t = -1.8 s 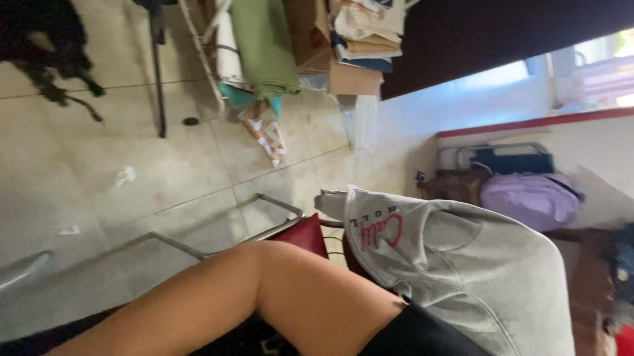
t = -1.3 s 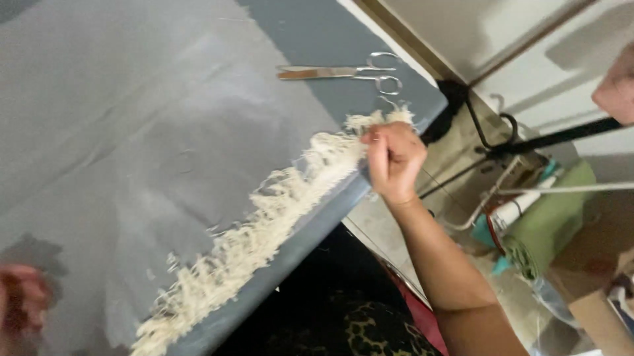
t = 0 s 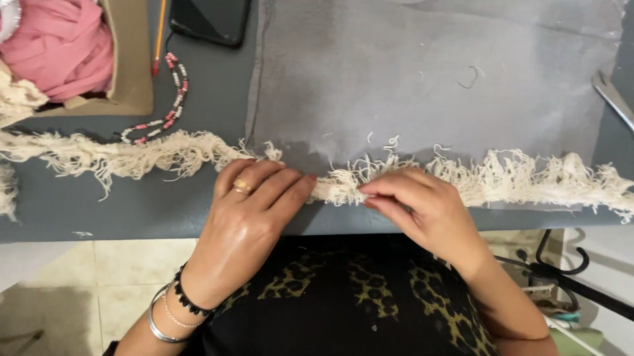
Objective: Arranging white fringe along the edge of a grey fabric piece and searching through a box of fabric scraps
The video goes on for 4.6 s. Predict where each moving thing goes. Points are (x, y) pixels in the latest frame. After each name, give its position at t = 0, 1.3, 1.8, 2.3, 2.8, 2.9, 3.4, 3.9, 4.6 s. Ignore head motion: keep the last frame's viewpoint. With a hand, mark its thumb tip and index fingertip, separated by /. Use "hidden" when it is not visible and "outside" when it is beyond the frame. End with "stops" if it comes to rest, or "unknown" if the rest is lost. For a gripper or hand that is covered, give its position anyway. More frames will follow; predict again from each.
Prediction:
long white fringe trim: (327, 188) (289, 195) (287, 194) (291, 187) (290, 177) (290, 177) (293, 176) (293, 176) (253, 194)
left hand: (291, 193)/(308, 178) (340, 242)/(336, 206) (324, 240)/(342, 201) (323, 235)/(340, 207) (329, 236)/(346, 209) (329, 238)/(346, 209) (329, 238)/(347, 205) (285, 215)/(300, 193) (182, 234)/(158, 196)
right hand: (374, 206)/(366, 191) (365, 182)/(354, 170) (371, 156)/(379, 150) (367, 160)/(369, 162) (345, 198)/(348, 173) (341, 195)/(347, 175) (349, 189)/(346, 166) (345, 200)/(338, 191) (329, 212)/(313, 195)

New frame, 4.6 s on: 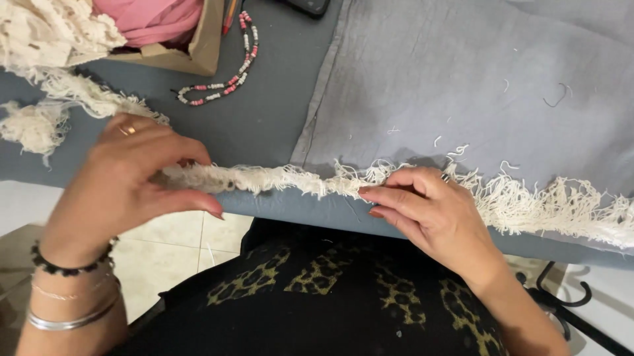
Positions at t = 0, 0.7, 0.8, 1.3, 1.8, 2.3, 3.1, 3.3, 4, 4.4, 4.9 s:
long white fringe trim: (302, 181) (296, 180) (293, 180) (290, 179) (292, 179) (301, 186) (287, 183) (274, 180) (281, 184) (291, 182) (283, 184)
left hand: (223, 210)/(204, 166) (96, 124)/(116, 120) (95, 148)/(103, 86) (251, 166)/(261, 169) (194, 151)/(193, 171) (280, 187)/(280, 157) (233, 184)/(226, 196) (323, 236)/(322, 203) (316, 238)/(326, 205) (258, 185)/(266, 188) (307, 235)/(326, 212)
right hand: (375, 212)/(366, 193) (379, 207)/(360, 194) (378, 206)/(360, 194) (378, 206)/(358, 191) (376, 208)/(364, 191) (372, 212)/(362, 191) (376, 214)/(365, 195) (386, 216)/(369, 200) (331, 164)/(335, 156) (323, 148)/(326, 146) (336, 176)/(332, 167)

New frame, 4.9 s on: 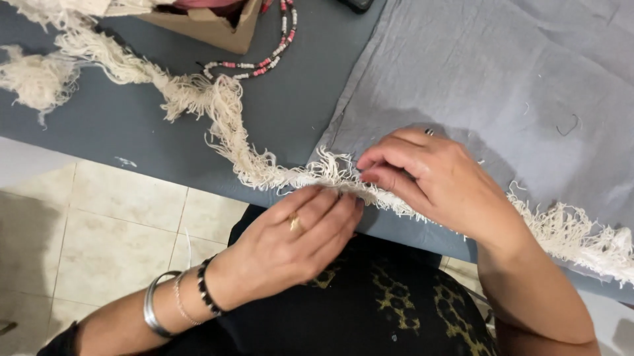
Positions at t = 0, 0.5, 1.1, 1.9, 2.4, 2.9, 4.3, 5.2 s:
long white fringe trim: (312, 177) (315, 175) (316, 178) (310, 180) (309, 176) (315, 179) (326, 190) (328, 186)
left hand: (336, 231)/(354, 210) (350, 231)/(359, 200) (343, 230)/(362, 201) (323, 224)/(347, 211) (319, 218)/(336, 205) (318, 203)/(343, 191) (355, 252)/(381, 232) (356, 249)/(382, 227)
right hand: (366, 175)/(361, 165) (386, 152)/(383, 145) (388, 179)/(385, 165) (374, 193)/(372, 182) (358, 209)/(363, 203) (398, 184)/(398, 178) (383, 175)/(383, 164) (387, 185)/(387, 185)

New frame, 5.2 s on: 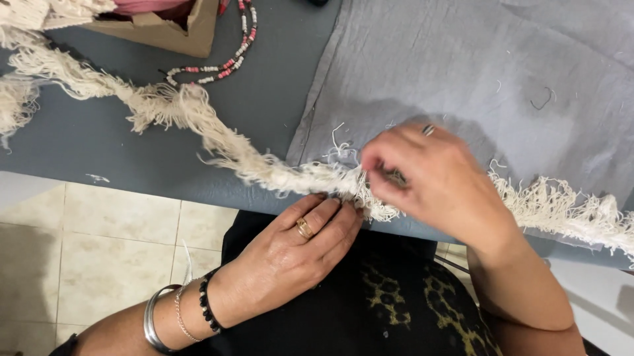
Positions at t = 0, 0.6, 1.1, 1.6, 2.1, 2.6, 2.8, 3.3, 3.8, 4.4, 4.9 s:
long white fringe trim: (305, 179) (310, 179) (307, 183) (306, 183) (308, 181) (313, 186) (319, 186) (315, 188) (308, 187) (290, 185) (290, 189)
left hand: (338, 240)/(363, 215) (333, 230)/(324, 205) (341, 238)/(365, 217) (339, 240)/(364, 217) (338, 242)/(366, 214) (360, 250)/(390, 219) (365, 251)/(390, 220) (363, 252)/(383, 226) (350, 246)/(373, 223) (308, 239)/(333, 213) (278, 187)/(259, 171)
right hand: (366, 173)/(365, 173) (399, 161)/(390, 149) (359, 194)/(364, 189) (367, 173)/(370, 168) (401, 170)/(404, 155) (425, 238)/(426, 218) (414, 246)/(423, 223) (374, 256)/(369, 188) (376, 235)/(375, 170) (330, 252)/(314, 184) (336, 220)/(319, 204)

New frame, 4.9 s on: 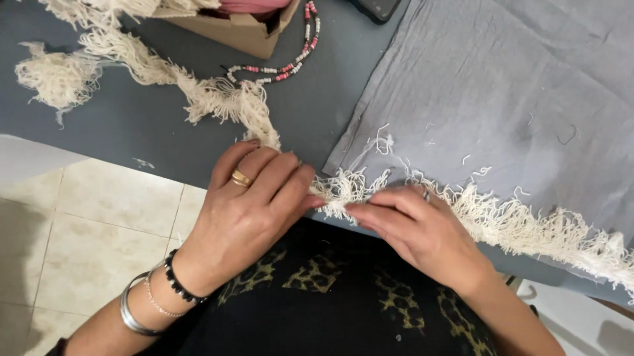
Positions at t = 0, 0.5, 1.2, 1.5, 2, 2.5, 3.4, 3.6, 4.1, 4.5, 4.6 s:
long white fringe trim: (332, 193) (329, 196) (317, 195) (366, 199) (369, 197) (353, 192) (360, 207) (379, 208) (368, 197) (378, 194) (380, 194)
left hand: (325, 189)/(309, 172) (235, 118)/(232, 152) (222, 185)/(240, 174) (343, 236)/(369, 218) (307, 230)/(317, 192) (247, 225)/(265, 172) (336, 224)/(351, 210) (351, 220)/(373, 211) (411, 243)/(424, 237) (417, 226)/(435, 215) (419, 224)/(436, 214)
right hand: (369, 227)/(356, 210) (369, 217)/(354, 202) outside/(631, 238) (536, 287)/(554, 268) (624, 291)/(628, 279) outside (603, 260)/(617, 263) (481, 261)/(492, 249) (432, 246)/(445, 220) (445, 227)/(452, 218) (454, 224)/(456, 217)

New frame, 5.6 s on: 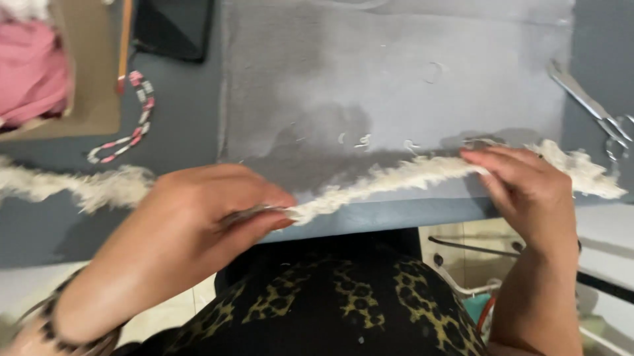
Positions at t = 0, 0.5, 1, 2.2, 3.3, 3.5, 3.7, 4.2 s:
long white fringe trim: (302, 212) (293, 166) (300, 154) (278, 181) stops
left hand: (289, 225)/(296, 215) (243, 164)/(257, 162) (263, 154)/(302, 140) (370, 244)/(361, 186) (343, 233)/(361, 195) stops
right hand: (472, 176)/(463, 158) (611, 164)/(614, 149) (627, 170)/(614, 149) (370, 125)/(367, 119) (351, 176)/(338, 169) (346, 162)/(337, 166) (342, 171)/(327, 158) (329, 159)/(323, 138)

